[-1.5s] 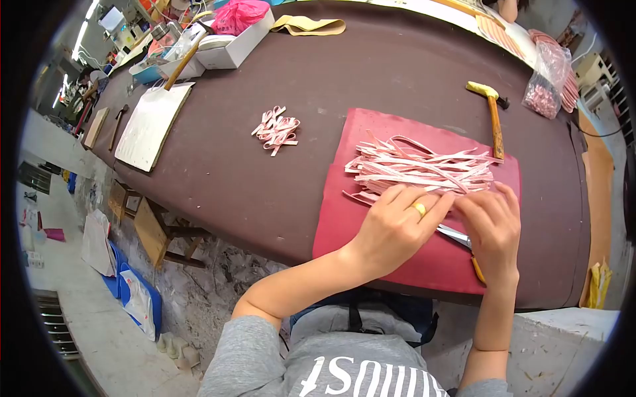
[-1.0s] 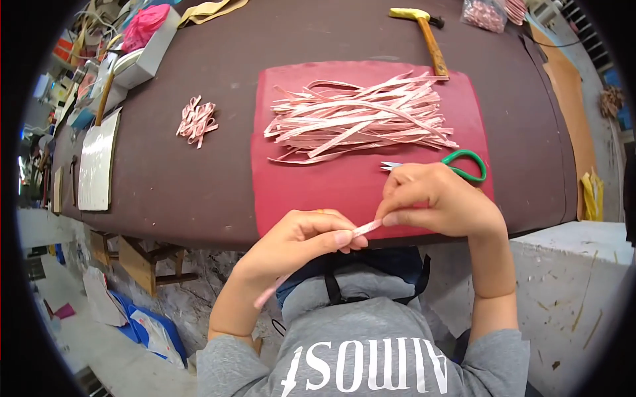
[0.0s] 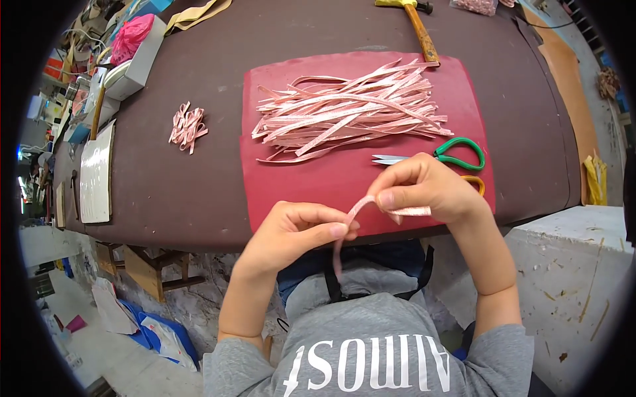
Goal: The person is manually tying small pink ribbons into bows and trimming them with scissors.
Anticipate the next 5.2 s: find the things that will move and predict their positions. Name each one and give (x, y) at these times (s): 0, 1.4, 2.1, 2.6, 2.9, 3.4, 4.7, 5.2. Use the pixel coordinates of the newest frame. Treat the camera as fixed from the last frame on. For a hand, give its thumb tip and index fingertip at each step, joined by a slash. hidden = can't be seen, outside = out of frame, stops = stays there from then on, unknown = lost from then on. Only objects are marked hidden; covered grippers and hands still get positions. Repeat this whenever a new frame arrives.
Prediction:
pink ribbon: (360, 204) hidden (102, 366) (91, 343) (97, 342) (110, 351) (140, 323) (173, 317)

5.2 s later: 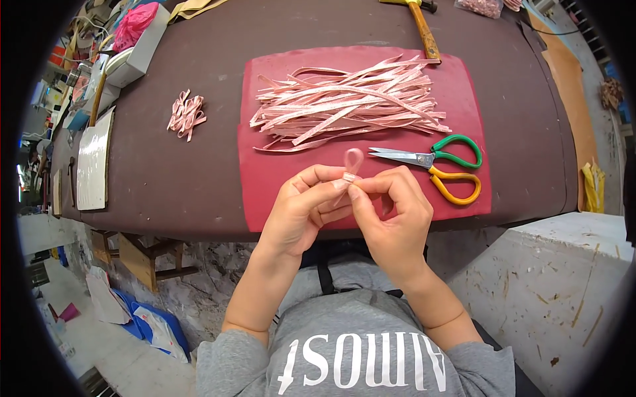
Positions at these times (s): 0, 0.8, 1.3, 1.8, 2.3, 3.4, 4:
pink ribbon: (352, 171) (439, 145) (546, 154) (560, 151) (562, 161) stops
left hand: (341, 185)/(345, 172) (434, 154)/(432, 146) (543, 157)/(542, 146) (560, 156)/(556, 147) (559, 162)/(558, 157) (560, 155)/(559, 152) (563, 155)/(561, 152)
right hand: (357, 193)/(359, 189) (443, 161)/(449, 155) (549, 161)/(550, 158) (564, 158)/(563, 149) (566, 163)/(564, 159) (593, 130)/(594, 128) (602, 123)/(603, 123)

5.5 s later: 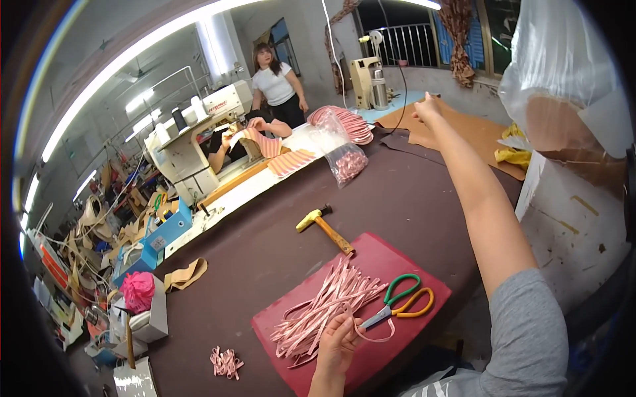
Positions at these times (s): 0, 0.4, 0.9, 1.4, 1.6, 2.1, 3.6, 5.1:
pink ribbon: (358, 325) (357, 325) (356, 327) (357, 328) (346, 325) (331, 343) (342, 361) (343, 355)
left hand: (345, 323)/(347, 317) (347, 323)/(347, 317) (348, 325)/(348, 320) (345, 327)/(347, 322) (334, 326)/(336, 320) (330, 348)/(325, 342) (346, 372)/(331, 363) (342, 361)/(340, 353)
right hand: (418, 105)/(427, 93) (418, 102)/(427, 89) (421, 106)/(430, 94) (378, 151)/(377, 153) (366, 261)/(357, 260) (350, 355)/(341, 338) (340, 355)/(333, 353) (355, 367)/(350, 363)

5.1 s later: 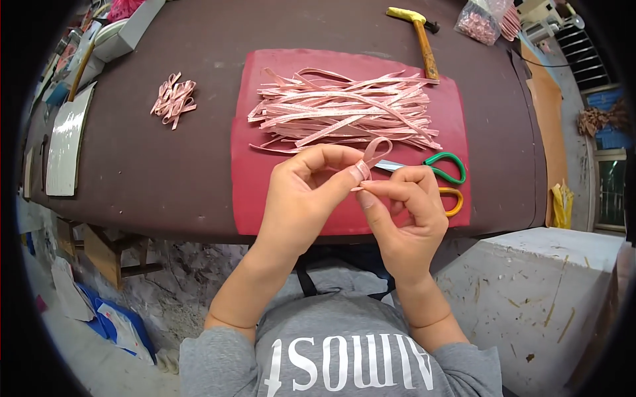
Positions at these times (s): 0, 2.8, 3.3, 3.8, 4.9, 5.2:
pink ribbon: (365, 167) (334, 184) (338, 178) (334, 162) (322, 160) (316, 170)
left hand: (357, 175)/(360, 159) (320, 170)/(324, 173) (325, 168)/(327, 173) (325, 154)/(327, 158) (312, 152)/(313, 156) (307, 159)/(310, 164)
right hand: (364, 197)/(367, 187) (342, 193)/(337, 192) (344, 190)/(340, 191) (341, 169)/(336, 168) (328, 166)/(326, 167) (324, 173)/(321, 173)

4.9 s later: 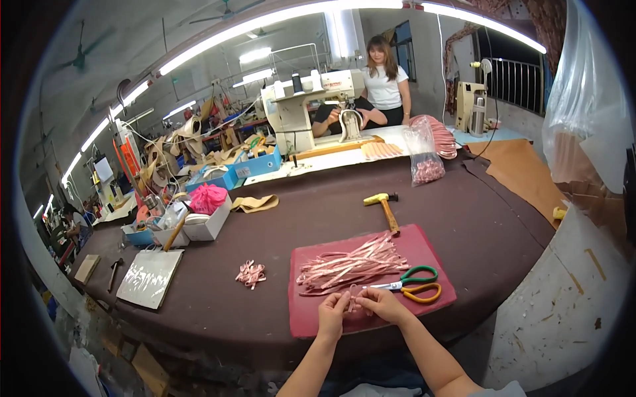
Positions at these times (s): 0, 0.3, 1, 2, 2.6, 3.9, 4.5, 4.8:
pink ribbon: (353, 299) (350, 306) (355, 318) (366, 324) (370, 333) (365, 318) stops
left hand: (345, 294)/(347, 298) (343, 299)/(346, 304) (350, 313)/(350, 316) (357, 329)/(356, 327) (361, 338)/(358, 336) (360, 328)/(360, 317) (361, 323)/(363, 314) (353, 332)/(351, 323)
right hand: (358, 301)/(357, 303) (356, 306)/(354, 308) (361, 319)/(359, 316) (379, 322)/(382, 322) (383, 326)/(387, 325) (375, 318)/(377, 314) (379, 318)/(380, 315) (379, 315)/(376, 310)

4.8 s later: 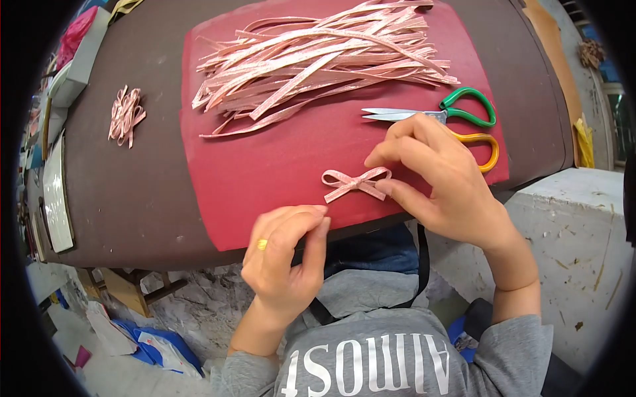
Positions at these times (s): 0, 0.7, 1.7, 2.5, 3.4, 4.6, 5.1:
pink ribbon: (355, 184) (349, 189) (345, 198) (342, 185) (360, 192) (360, 193) (384, 193)
left hand: (334, 223)/(329, 211) (331, 209)/(328, 206) (329, 217)/(333, 200) (303, 227)/(309, 213) (349, 201)/(339, 190) (354, 223)/(367, 209) (373, 204)/(383, 185)
right hand: (387, 180)/(383, 170) (363, 190)/(359, 182) (379, 209)/(389, 192) (375, 195)/(378, 176) (384, 212)/(386, 199) (385, 188)/(387, 178) (405, 186)/(409, 180)

